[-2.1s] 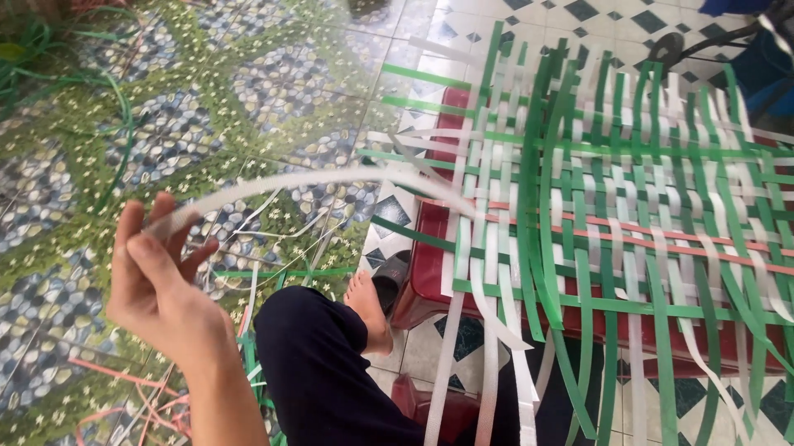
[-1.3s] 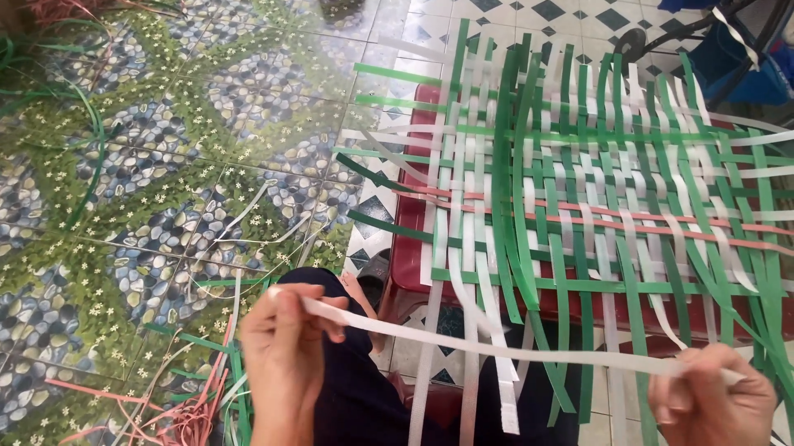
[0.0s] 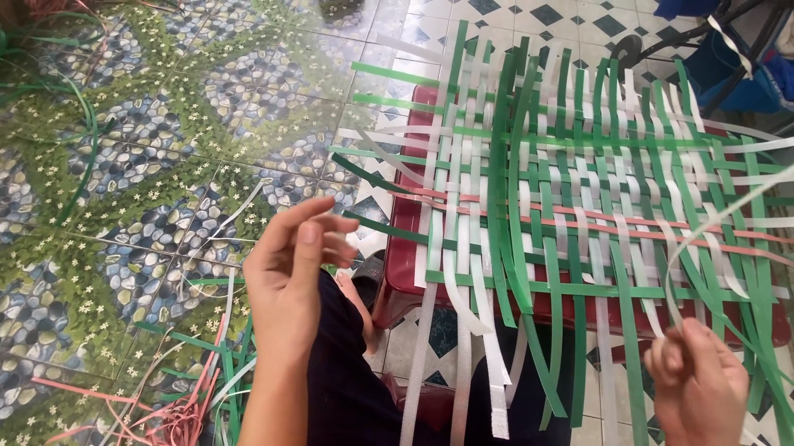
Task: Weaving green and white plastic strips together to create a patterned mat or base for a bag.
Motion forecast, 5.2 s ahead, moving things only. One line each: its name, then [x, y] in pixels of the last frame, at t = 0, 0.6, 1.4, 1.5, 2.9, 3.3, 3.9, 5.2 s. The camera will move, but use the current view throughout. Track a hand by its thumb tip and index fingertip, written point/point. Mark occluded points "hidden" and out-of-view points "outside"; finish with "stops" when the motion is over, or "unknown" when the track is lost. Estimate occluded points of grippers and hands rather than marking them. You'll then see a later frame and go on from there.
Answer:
white plastic strip: [710, 224] [579, 168] [543, 175] [538, 175] [579, 385] [455, 432] [72, 147] [345, 235]
left hand: [315, 227]/[333, 207] [285, 291]/[302, 287] [279, 296]/[298, 293] [277, 296]/[297, 294] [591, 398]/[599, 377] [455, 438]/[509, 438] [24, 188]/[80, 228] [378, 231]/[384, 238]
right hand: [685, 321]/[666, 337] [580, 267]/[573, 278] [562, 278]/[556, 291] [567, 276]/[561, 290] unknown

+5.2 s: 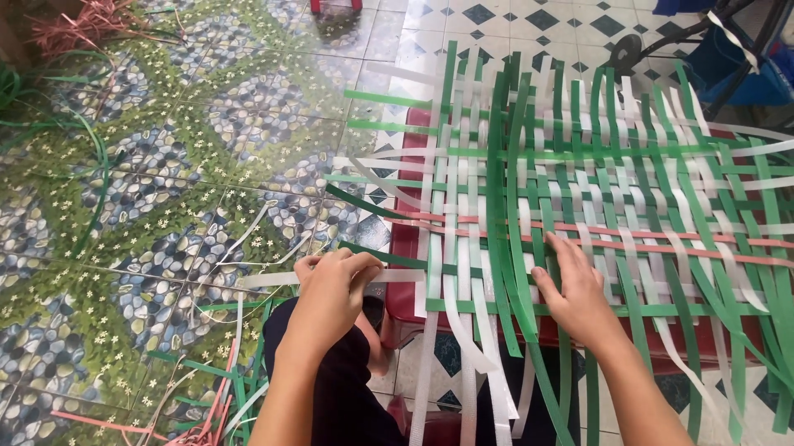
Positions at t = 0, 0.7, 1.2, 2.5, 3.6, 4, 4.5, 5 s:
white plastic strip: [341, 276] [316, 272] [373, 254] [385, 261] [389, 258] [386, 250] [391, 255] [416, 266]
left hand: [374, 271]/[381, 276] [355, 258]/[354, 271] [380, 241]/[377, 251] [420, 254]/[411, 257] [375, 257]/[377, 255] [373, 248]/[380, 250] [381, 252]/[388, 255] [409, 265]/[409, 262]

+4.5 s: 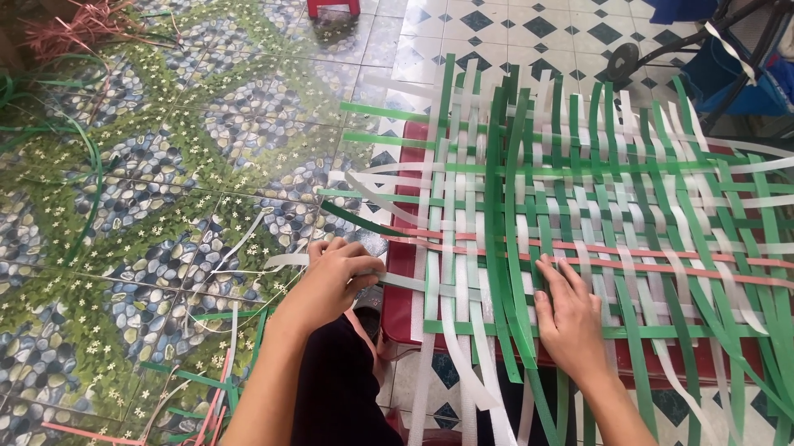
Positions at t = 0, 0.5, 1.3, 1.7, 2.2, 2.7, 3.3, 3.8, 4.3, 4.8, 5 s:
white plastic strip: [387, 279] [413, 289] [411, 292] [419, 293] [421, 293] [424, 294] [421, 289] [422, 289] [418, 289] [420, 295] [418, 295]
left hand: [377, 279]/[384, 281] [405, 290]/[405, 288] [396, 294]/[394, 290] [417, 296]/[407, 293] [417, 297]/[407, 291] [418, 303]/[414, 293] [532, 323]/[532, 311] [528, 322]/[530, 312] [499, 284]/[538, 266] [378, 292]/[374, 286] [382, 288]/[379, 291]
right hand: [540, 295]/[537, 263] [539, 295]/[537, 263] [549, 292]/[537, 264] [572, 307]/[546, 265] [565, 307]/[545, 268] [557, 310]/[546, 271] [544, 320]/[568, 331] [549, 320]/[568, 335] [553, 321]/[568, 326] [542, 306]/[560, 300] [541, 307]/[559, 301]

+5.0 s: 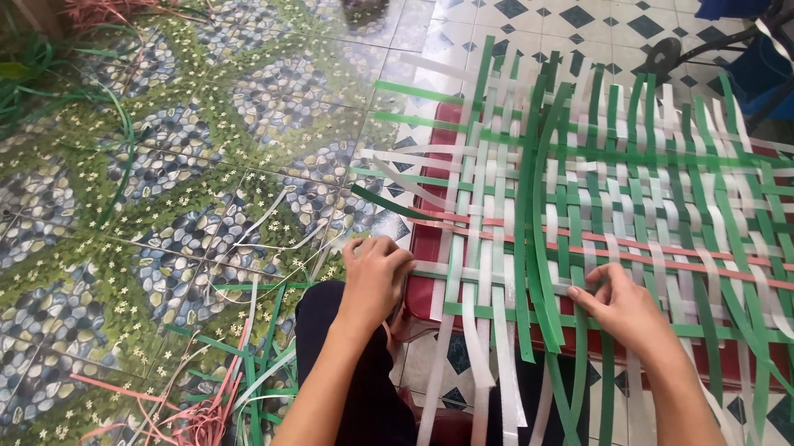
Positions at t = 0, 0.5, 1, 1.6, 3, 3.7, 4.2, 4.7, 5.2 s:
white plastic strip: [447, 273] [446, 272] [447, 273] [449, 276] [450, 257] stops
left hand: [413, 262]/[409, 265] [396, 262]/[382, 267] [350, 246]/[351, 256] [334, 240]/[337, 240] [420, 244]/[418, 262] [369, 351]/[368, 354] [348, 348]/[339, 329] [379, 351]/[367, 316] [251, 348]/[257, 326]
right hand: [571, 292]/[589, 288] [570, 291]/[590, 288] [571, 290]/[590, 287] [570, 291]/[593, 290] [570, 290]/[595, 290] [533, 243]/[537, 216] [587, 262]/[584, 243] [583, 281]/[579, 255] [583, 280]/[576, 251]

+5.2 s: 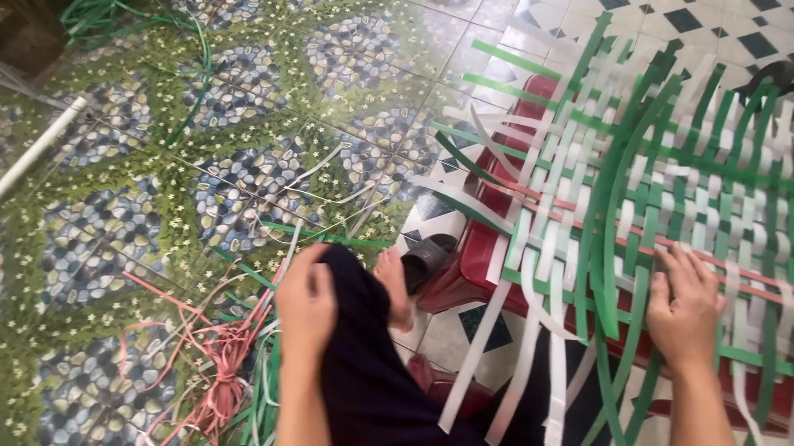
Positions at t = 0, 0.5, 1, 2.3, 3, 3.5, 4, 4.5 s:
green plastic strip: hidden hidden hidden [316, 159] [440, 177] [783, 169] [669, 201] [683, 210]
left hand: [318, 266]/[326, 248] [262, 292]/[269, 275] [268, 288]/[276, 272] [291, 164]/[298, 166] [384, 221]/[397, 211] [652, 345]/[619, 336] [580, 208]/[591, 222] [696, 99]/[703, 157]
right hand: [657, 278]/[655, 248] [659, 279]/[658, 249] [658, 279]/[655, 248] [665, 276]/[662, 246] [749, 252]/[736, 233] [768, 168]/[722, 188] [676, 172]/[649, 204] [665, 213]/[670, 246]

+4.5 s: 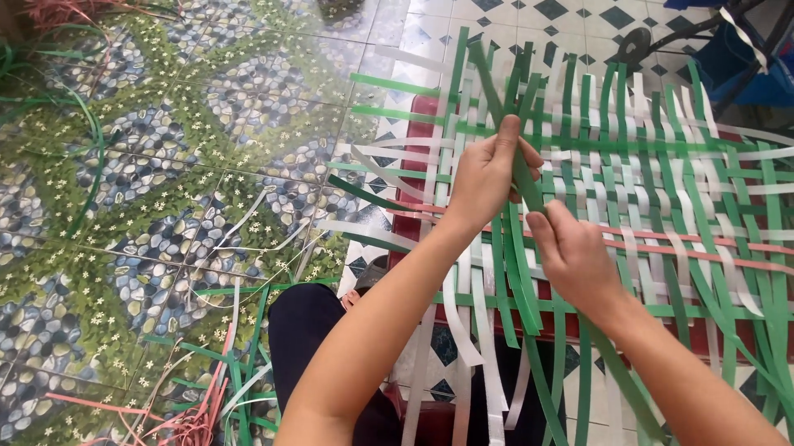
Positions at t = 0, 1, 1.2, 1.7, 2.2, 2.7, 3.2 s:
green plastic strip: [540, 213] [676, 178] [743, 140] [695, 201] [719, 191] [675, 185] [666, 186]
left hand: [514, 117]/[541, 163] [550, 140]/[536, 109] [609, 215]/[593, 231] [540, 202]/[502, 228] [521, 189]/[509, 168] [533, 202]/[527, 172] [533, 202]/[528, 172]
right hand: [529, 217]/[544, 244] [669, 138]/[656, 153] [739, 135]/[722, 134] [561, 197]/[569, 164] [615, 154]/[637, 180] [579, 155]/[592, 176] [576, 158]/[588, 176]

